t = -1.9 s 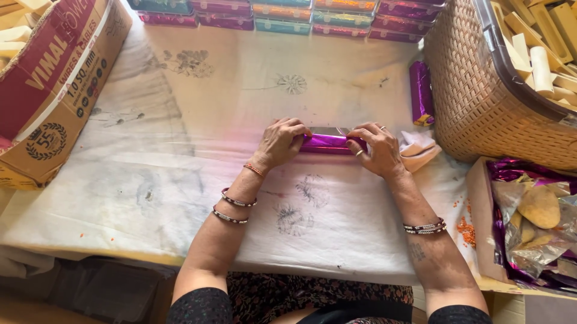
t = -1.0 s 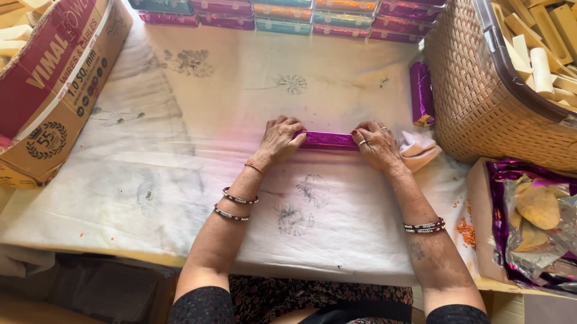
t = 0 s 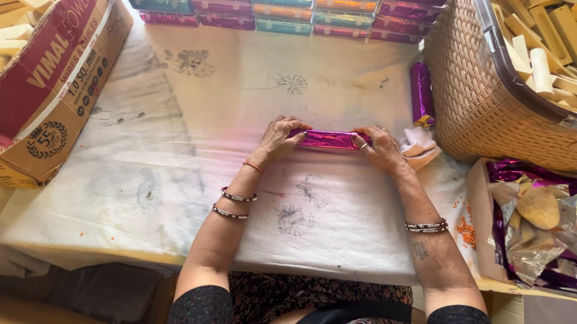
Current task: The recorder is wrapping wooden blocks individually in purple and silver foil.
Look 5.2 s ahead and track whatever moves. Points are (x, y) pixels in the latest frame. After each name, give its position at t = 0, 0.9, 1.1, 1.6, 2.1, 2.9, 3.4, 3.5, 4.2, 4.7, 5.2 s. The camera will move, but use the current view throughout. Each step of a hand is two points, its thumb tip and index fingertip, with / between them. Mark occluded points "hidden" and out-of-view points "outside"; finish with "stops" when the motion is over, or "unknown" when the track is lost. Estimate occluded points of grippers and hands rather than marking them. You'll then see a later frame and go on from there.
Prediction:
purple foil-wrapped block: (329, 140) (329, 143) (329, 141) (330, 139) (327, 135) (381, 99) (409, 92) (409, 94) stops
left hand: (305, 135)/(309, 129) (303, 140)/(307, 131) (303, 138)/(307, 129) (303, 143)/(307, 132) (301, 133)/(304, 125) (299, 136)/(302, 126) (299, 139)/(301, 129) (300, 139)/(302, 129) (302, 141)/(304, 130) (325, 134)/(315, 129) (368, 136)/(364, 117)
right hand: (352, 138)/(354, 131) (353, 145)/(352, 135) (351, 143)/(351, 136) (355, 140)/(353, 133) (348, 149)/(351, 127) (383, 124)/(399, 113) (401, 113)/(421, 111) (401, 113)/(423, 111) outside (546, 100)/(552, 101) (540, 101)/(544, 104)

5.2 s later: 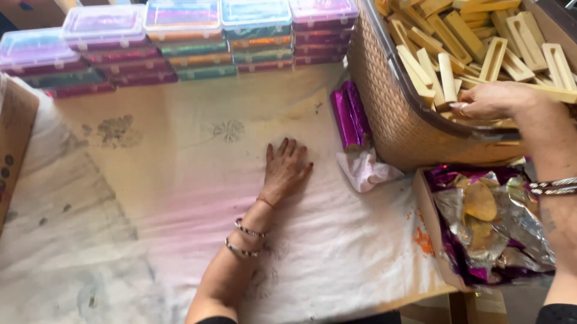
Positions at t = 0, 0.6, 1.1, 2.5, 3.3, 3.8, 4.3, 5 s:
slotted wooden block: hidden hidden hidden (455, 49) (449, 52) (445, 40) (437, 44) (431, 48)
right hand: (457, 111)/(462, 111) (482, 62)/(505, 40) (448, 68)/(482, 46) (457, 59)/(465, 30) (431, 70)/(450, 50) (439, 42)/(468, 11) (439, 56)/(448, 44) (437, 59)/(445, 38)

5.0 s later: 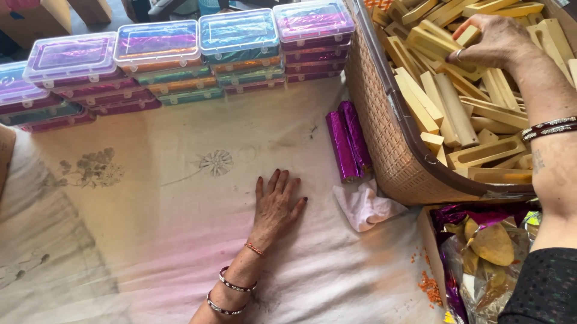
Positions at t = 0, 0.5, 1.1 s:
pale rounded wooden block: (455, 110) (454, 115) (482, 88)
slotted wooden block: (440, 50) (415, 47) (415, 47)
right hand: (447, 64)/(455, 37) (432, 84)/(448, 85) (455, 66)/(459, 62)

